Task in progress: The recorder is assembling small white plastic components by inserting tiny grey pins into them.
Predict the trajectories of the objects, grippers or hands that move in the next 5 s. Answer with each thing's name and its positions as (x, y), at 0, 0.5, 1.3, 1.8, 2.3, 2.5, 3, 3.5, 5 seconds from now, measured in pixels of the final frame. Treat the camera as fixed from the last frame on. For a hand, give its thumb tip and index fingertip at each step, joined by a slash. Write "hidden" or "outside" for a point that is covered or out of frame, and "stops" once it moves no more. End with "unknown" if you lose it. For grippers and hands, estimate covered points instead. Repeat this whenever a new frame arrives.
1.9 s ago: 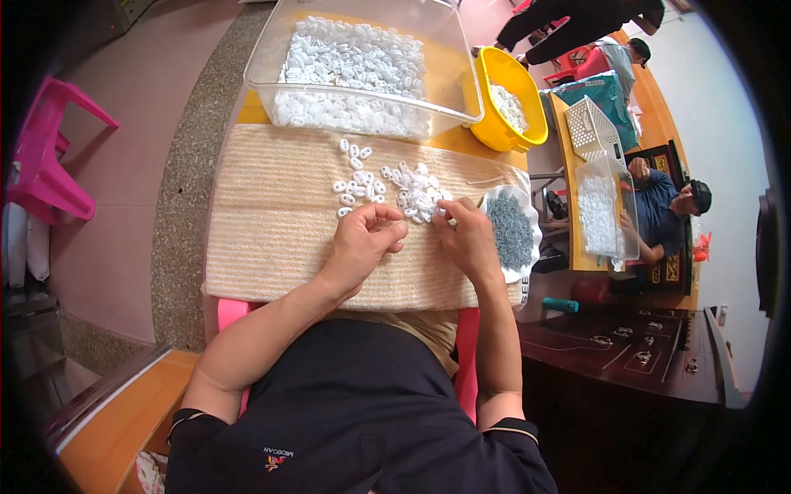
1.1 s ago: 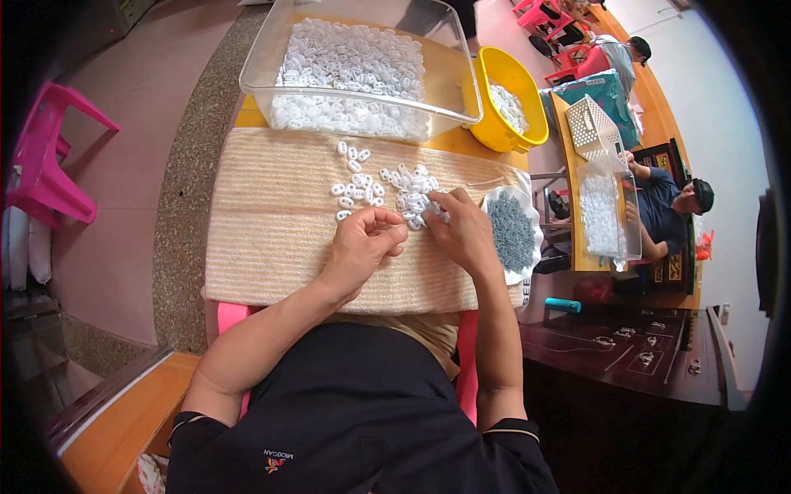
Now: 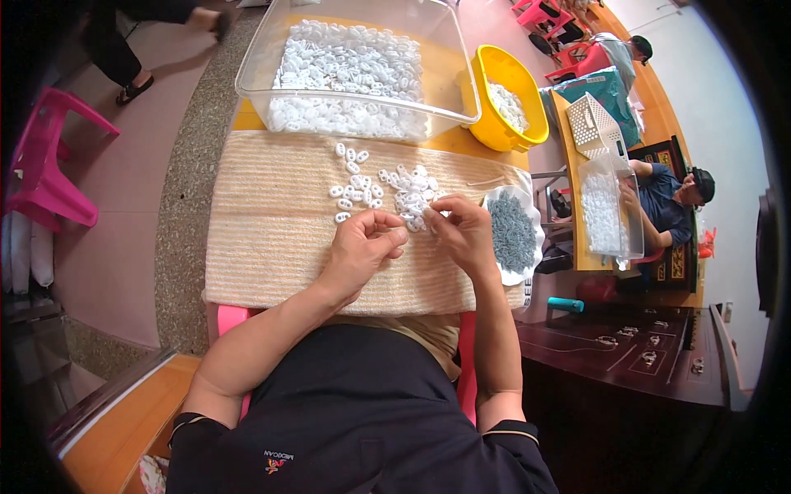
small white plastic base: (426, 212) (413, 223) (410, 231) stops
right hand: (431, 213)/(432, 208) (420, 228)/(417, 230) (408, 239)/(408, 233) (409, 243)/(407, 235) (465, 259)/(469, 251) (498, 269)/(502, 261) (487, 274)/(497, 261) (487, 273)/(496, 263) (492, 273)/(494, 270)

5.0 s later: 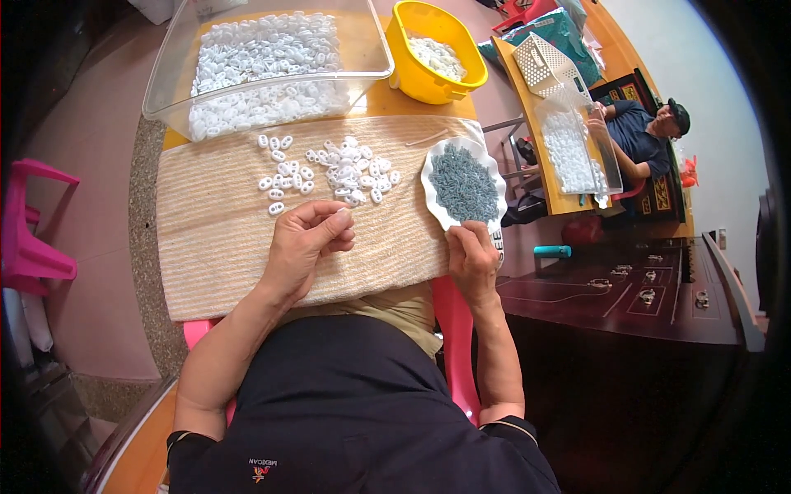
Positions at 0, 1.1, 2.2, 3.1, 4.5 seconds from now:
small white plastic base: (345, 209) (346, 210) (363, 219) (359, 218) (358, 225)
tiny grey pin: hidden (393, 221) (367, 217) (362, 219) (361, 224)
left hand: (342, 215)/(347, 210) (344, 213)/(349, 213) (353, 224)/(358, 219) (351, 224)/(354, 217) (354, 230)/(359, 221)
right hand: (453, 234)/(454, 231) (398, 223)/(403, 219) (370, 220)/(368, 223) (368, 225)/(363, 220) (366, 225)/(362, 226)

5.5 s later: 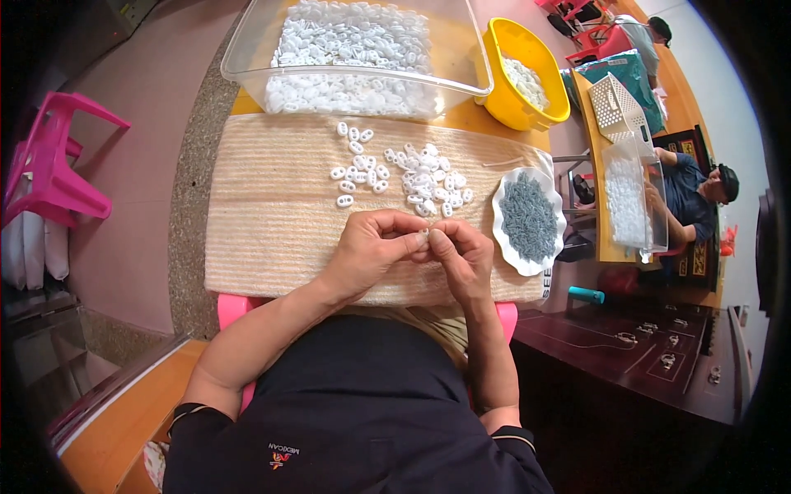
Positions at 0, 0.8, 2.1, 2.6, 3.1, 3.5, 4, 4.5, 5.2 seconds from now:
small white plastic base: (425, 231) (425, 233) (403, 200) (411, 206) (413, 208) (415, 215) (417, 215) stops
left hand: (420, 238)/(426, 229) (421, 237)/(427, 229) (398, 205)/(402, 195) (402, 210)/(406, 200) (404, 212)/(409, 205) (409, 219)/(413, 208) stops
right hand: (434, 231)/(426, 234) (436, 234)/(428, 237) (433, 201)/(432, 198) (428, 219)/(428, 204) (424, 224)/(422, 206) (428, 226)/(424, 206) (426, 225)/(421, 207) (425, 228)/(421, 209) (438, 229)/(435, 204)

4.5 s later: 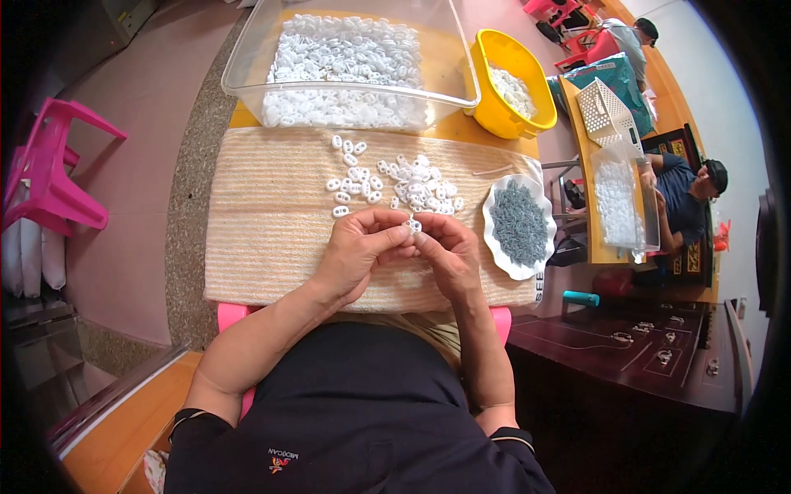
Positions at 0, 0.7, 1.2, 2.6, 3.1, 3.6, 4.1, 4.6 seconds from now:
small white plastic base: (410, 222) (415, 224) (416, 225) (413, 237) (414, 237) (418, 239) hidden hidden
white oval slotted plastic cap: (415, 226) (427, 224) (428, 227) (419, 236) (420, 236) (424, 238) (424, 240) (426, 245)
left hand: (403, 228)/(407, 220) (404, 229)/(409, 221) (405, 233)/(408, 224) (409, 240)/(414, 232) (411, 239)/(415, 233) (414, 242)/(416, 235) (416, 241)/(416, 238) (418, 246)/(414, 244)
right hand: (418, 236)/(414, 217) (431, 236)/(427, 212) (431, 239)/(427, 214) (425, 246)/(419, 224) (426, 245)/(419, 222) (428, 248)/(421, 224) (426, 250)/(420, 228) (425, 258)/(419, 234)

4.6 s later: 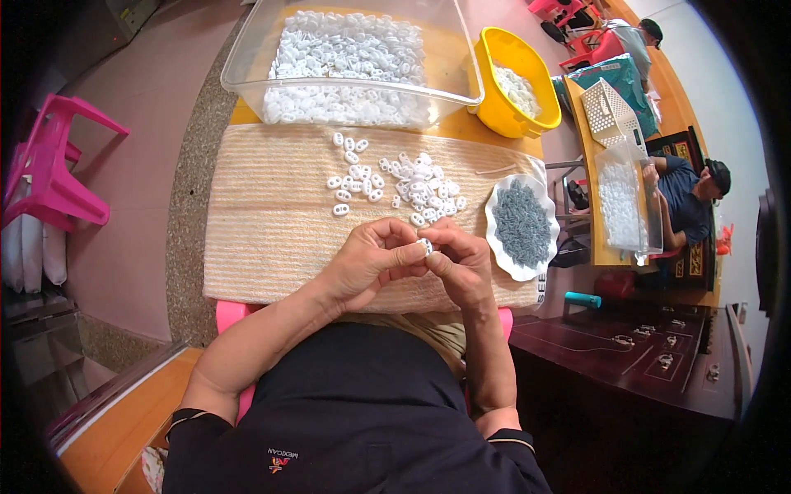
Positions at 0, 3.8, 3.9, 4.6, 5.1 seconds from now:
right hand: (426, 258)/(420, 234) (445, 213)/(447, 211) (453, 213)/(454, 211) (444, 237)/(442, 233) (444, 245)/(444, 237)

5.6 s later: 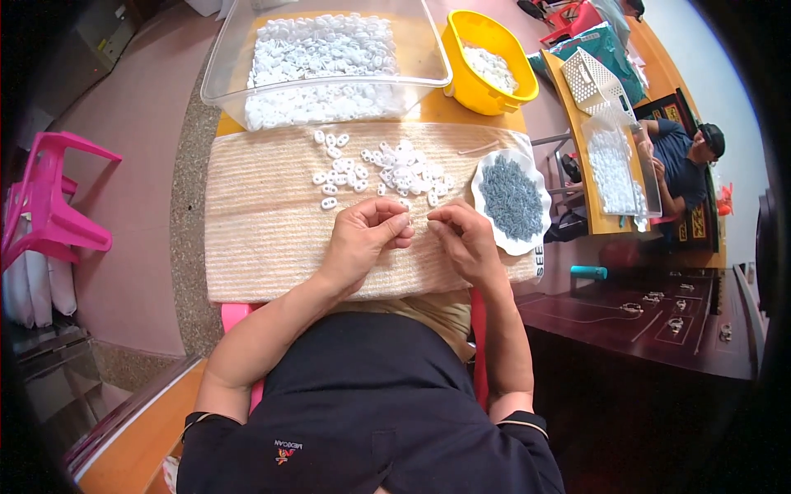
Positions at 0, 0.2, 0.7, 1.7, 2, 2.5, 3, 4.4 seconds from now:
small white plastic base: (409, 215) (414, 219) (414, 225) (415, 225) (414, 225) (410, 223) (386, 196) (387, 197)
left hand: (405, 216)/(406, 213) (406, 221)/(410, 215) (409, 226)/(414, 219) (410, 228)/(415, 221) (411, 230)/(417, 222) (409, 228)/(414, 222) (381, 200)/(383, 191) (382, 199)/(384, 195)
right hand: (435, 226)/(435, 219) (429, 223)/(426, 221) (423, 225)/(420, 225) (423, 227)/(419, 229) (421, 227)/(417, 232) (418, 223)/(412, 229) (411, 210)/(413, 199) (417, 223)/(410, 212)

